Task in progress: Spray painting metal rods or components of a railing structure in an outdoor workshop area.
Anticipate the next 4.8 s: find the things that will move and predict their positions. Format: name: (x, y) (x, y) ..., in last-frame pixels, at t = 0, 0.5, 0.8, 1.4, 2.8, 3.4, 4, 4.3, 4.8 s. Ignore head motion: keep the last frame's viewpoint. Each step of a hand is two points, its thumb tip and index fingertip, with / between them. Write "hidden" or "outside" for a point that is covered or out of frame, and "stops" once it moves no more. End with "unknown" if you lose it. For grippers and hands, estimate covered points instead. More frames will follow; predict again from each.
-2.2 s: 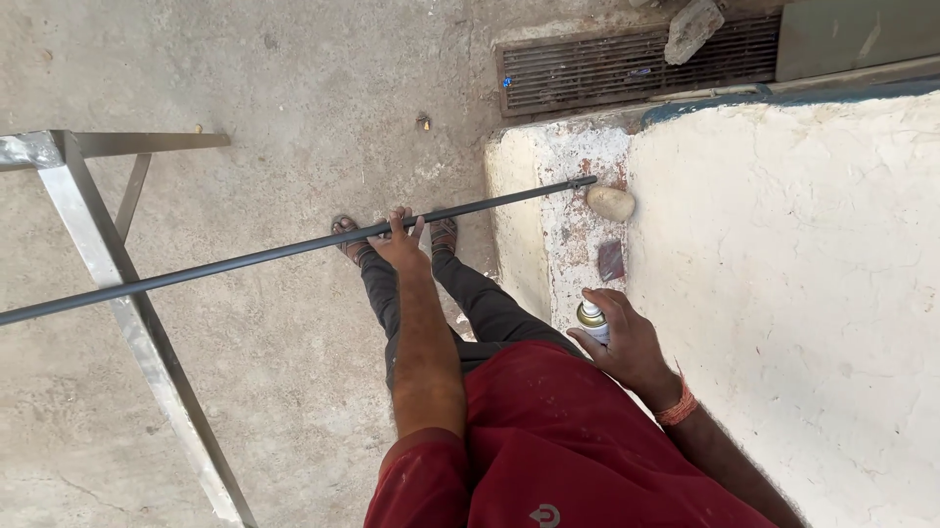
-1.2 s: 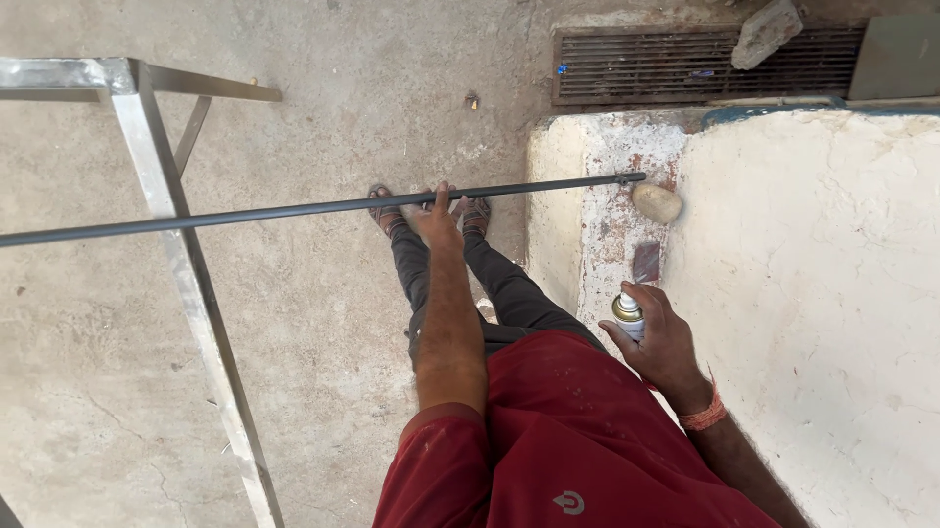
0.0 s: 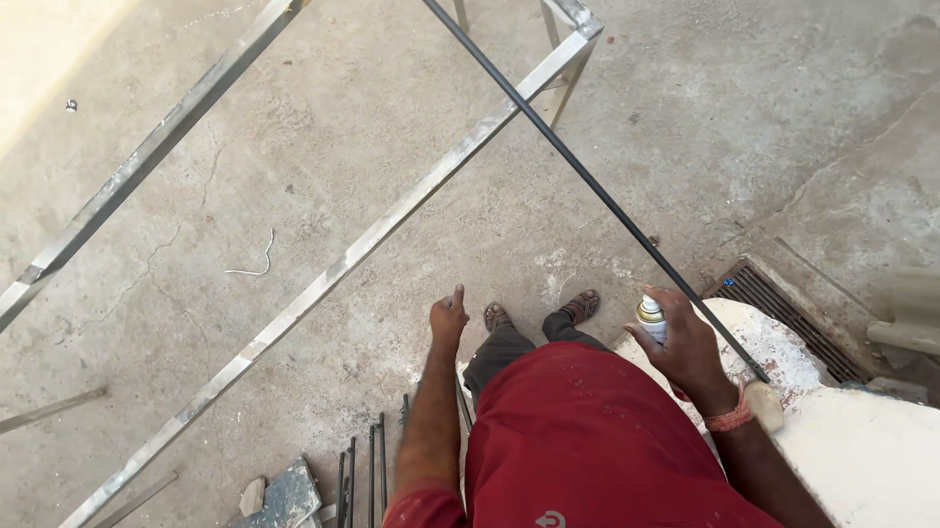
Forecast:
white spray paint can: (654, 323) (551, 244) (513, 255) (466, 276) (439, 313) (435, 371) (385, 379) (376, 309) (238, 282)
black metal rod: (466, 411) (466, 411) (466, 411) outside outside (118, 420) (212, 400) (223, 409) (236, 414)
left hand: (461, 289)/(465, 312) (452, 380)/(452, 384) (511, 432)/(512, 438) outside/(567, 518) (14, 525)/(60, 493) (205, 405)/(240, 408) (268, 386)/(273, 405) (264, 397)/(271, 422) (273, 405)/(283, 432)
right hand: (627, 330)/(654, 288) (544, 267)/(520, 232) (515, 278)/(477, 256) (477, 294)/(435, 283) (435, 329)/(405, 298) (401, 337)/(415, 293) (366, 335)/(391, 292) (349, 263)/(368, 222) (229, 271)/(189, 238)

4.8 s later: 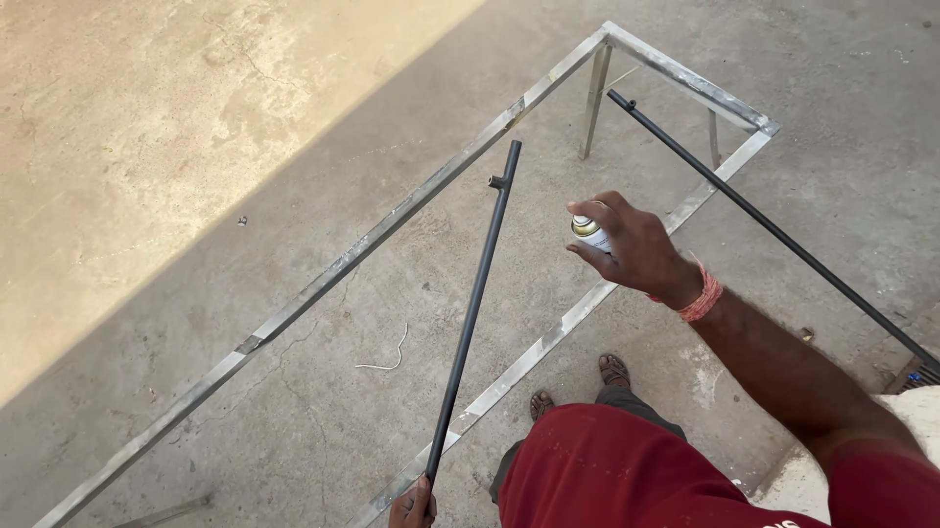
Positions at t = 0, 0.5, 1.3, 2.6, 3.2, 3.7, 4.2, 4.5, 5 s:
white spray paint can: (595, 238) (600, 239) (673, 235) (633, 217) (614, 229) (629, 210) (617, 225) (600, 231) (598, 250)
black metal rod: (436, 452) (434, 469) (413, 491) (428, 480) (427, 478) (427, 475) (423, 470) (424, 470) (432, 457)
left hand: (422, 476)/(429, 514) (421, 492)/(428, 520) (413, 505)/(404, 513) (429, 493)/(426, 503) (421, 487)/(434, 506) (421, 489)/(432, 507) (425, 484)/(421, 493) (428, 481)/(422, 493) (436, 473)/(426, 491)
right hand: (572, 237)/(581, 191) (581, 244)/(585, 198) (631, 213)/(653, 169) (593, 225)/(615, 189) (574, 232)/(600, 198) (596, 214)/(616, 172) (591, 247)/(597, 200) (574, 239)/(587, 196) (572, 265)/(578, 225)

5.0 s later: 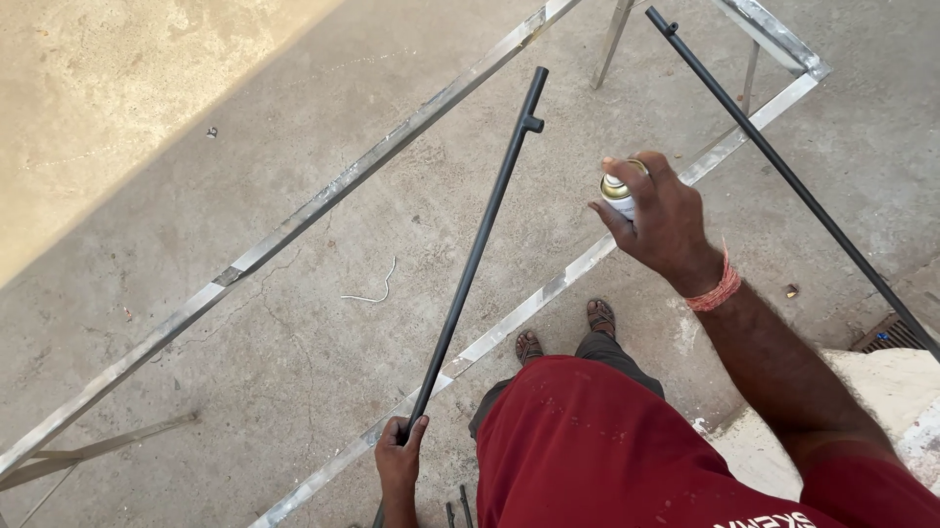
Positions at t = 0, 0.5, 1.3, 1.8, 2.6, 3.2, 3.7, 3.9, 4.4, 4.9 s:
white spray paint can: (621, 198) (577, 243) (693, 146) (613, 217) (660, 184) (575, 249) (577, 324) (590, 225) (580, 325) (594, 324)
black metal rod: (420, 403) (433, 394) (446, 395) (447, 393) (456, 365) (462, 355) (465, 345) (466, 347) (464, 353) (467, 355)
left hand: (424, 419)/(414, 436) (433, 413)/(427, 429) (432, 417)/(448, 439) (438, 416)/(446, 426) (444, 409)/(443, 406) (450, 404)/(446, 403) (449, 405)/(439, 398) (450, 408)/(440, 403) (449, 408)/(440, 403) (448, 409)/(461, 413)
right hand: (588, 215)/(604, 169) (554, 262)/(553, 229) (629, 143)/(672, 108) (583, 232)/(595, 200) (614, 174)/(647, 144) (552, 267)/(558, 235) (529, 339)/(510, 315) (569, 244)/(574, 211) (531, 341)/(506, 323) (548, 341)/(530, 316)

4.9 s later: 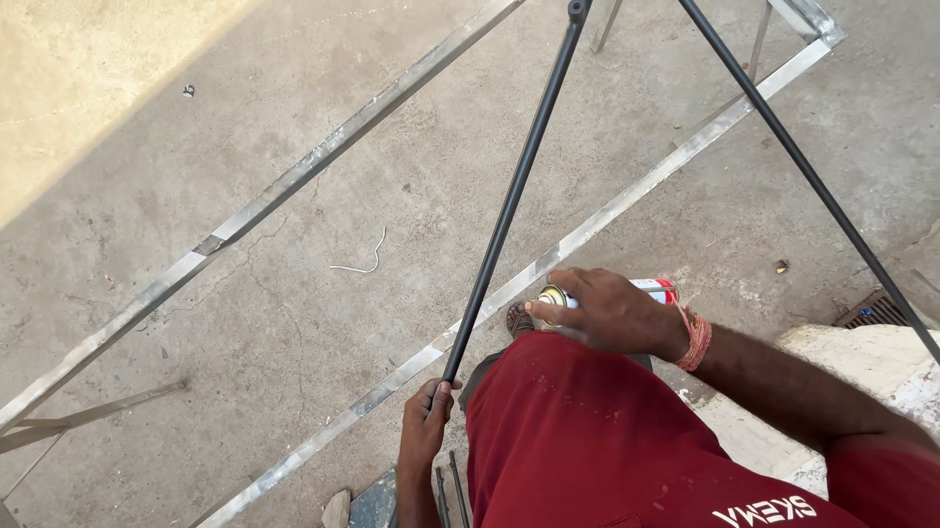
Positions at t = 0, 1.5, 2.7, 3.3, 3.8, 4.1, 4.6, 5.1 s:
white spray paint can: (599, 296) (650, 170) (579, 263) (564, 219) (643, 156) (560, 305) (630, 169) (569, 252)
black metal rod: (466, 329) (466, 345) (466, 317) (463, 310) (459, 308) (458, 302) (467, 307) (473, 301)
left hand: (446, 382)/(459, 387) (440, 383)/(463, 401) (459, 366)/(449, 373) (457, 360)/(448, 362) (456, 354)/(446, 352) (456, 350)/(446, 349) (466, 350)/(459, 347) (472, 350)/(470, 350)
right hand: (551, 314)/(533, 288) (618, 177)/(625, 137) (536, 278)/(529, 249) (539, 237)/(539, 205) (598, 149)/(631, 115) (510, 332)/(487, 310) (591, 169)/(617, 133) (549, 268)/(546, 238)

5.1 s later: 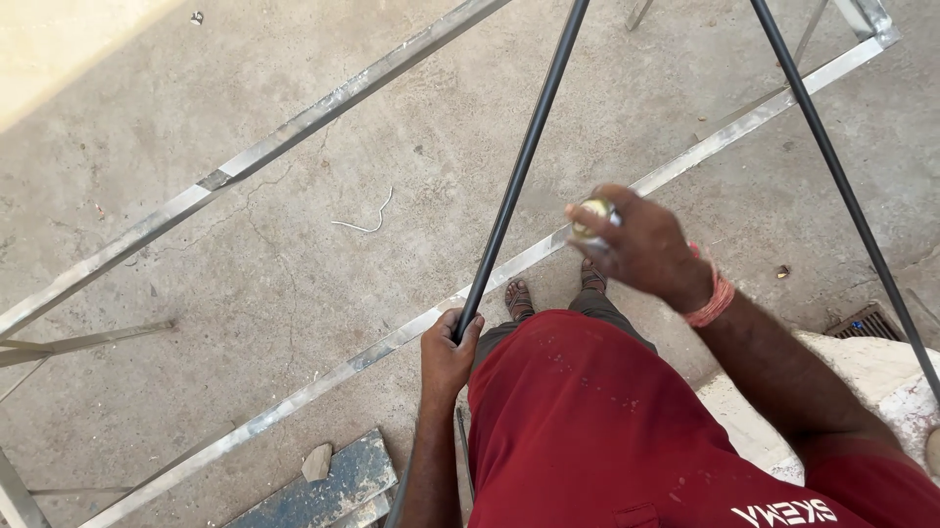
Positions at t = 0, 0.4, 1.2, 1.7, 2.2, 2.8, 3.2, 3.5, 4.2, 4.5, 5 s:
white spray paint can: (596, 226) (619, 199) (731, 278) (764, 305) (791, 319) (781, 326) (784, 313) (928, 183) outside outside outside
black metal rod: (485, 270) (489, 273) (510, 230) (561, 198) (626, 54) (571, 60) (566, 158) (582, 170) (610, 156) (608, 150) (601, 139)
left hand: (480, 319)/(477, 319) (483, 324)/(478, 328) (501, 281)/(493, 285) (539, 248)/(530, 252) (649, 33)/(656, 24) (587, 39)/(588, 34) (574, 192)/(575, 210) (579, 250)/(579, 267) (585, 261)/(590, 281) (584, 261)/(592, 269) (585, 257)/(584, 260)
right hand: (572, 241)/(576, 208) (591, 216)/(603, 183) (694, 271)/(756, 237) (724, 290)/(797, 265) (749, 298)/(830, 274) (743, 303)/(814, 276) (744, 292)/(810, 258) (838, 183)/outside (854, 60)/outside outside outside

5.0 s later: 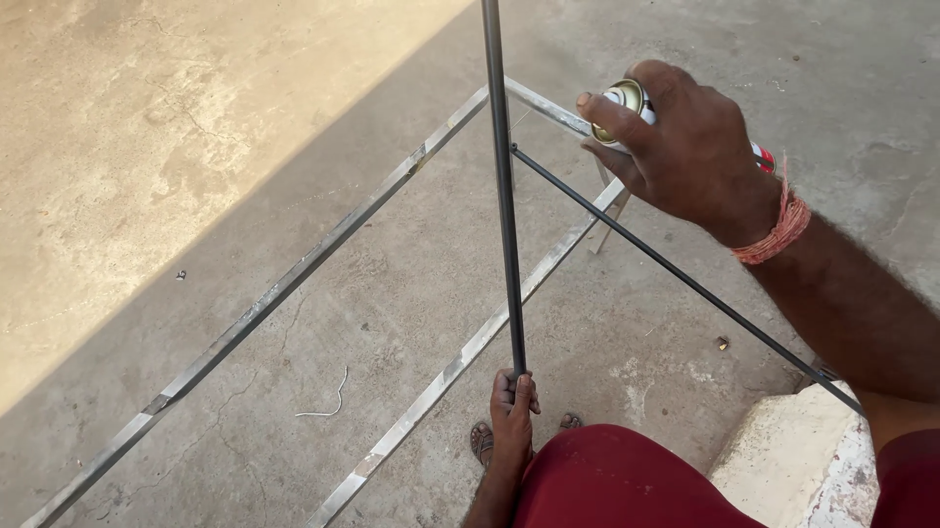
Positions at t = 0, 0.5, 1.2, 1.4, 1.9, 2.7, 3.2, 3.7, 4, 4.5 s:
white spray paint can: (629, 117) (654, 206) (776, 349) (766, 470) outside (726, 499) (774, 480) (725, 382) (771, 443) (696, 304)
black metal rod: (513, 279) (518, 280) (510, 324) (505, 320) (509, 328) (511, 323) (491, 326) (475, 336) (458, 340) (470, 348)
left hand: (527, 376)/(530, 378) (529, 377)/(529, 384) (524, 382)/(532, 392) (519, 378)/(532, 390) (514, 363)/(528, 386) (525, 370)/(536, 389) (508, 364)/(522, 383) (499, 367)/(515, 383) (486, 367)/(504, 383) (502, 373)/(520, 386)
right hand: (586, 159)/(579, 123) (571, 232)/(539, 215) (744, 314)/(795, 277) (756, 412)/(794, 389) (797, 485)/(824, 475) (706, 476)/(733, 451) (768, 424)/(809, 416) (710, 359)/(736, 340) (751, 399)/(778, 383) (673, 288)/(689, 262)

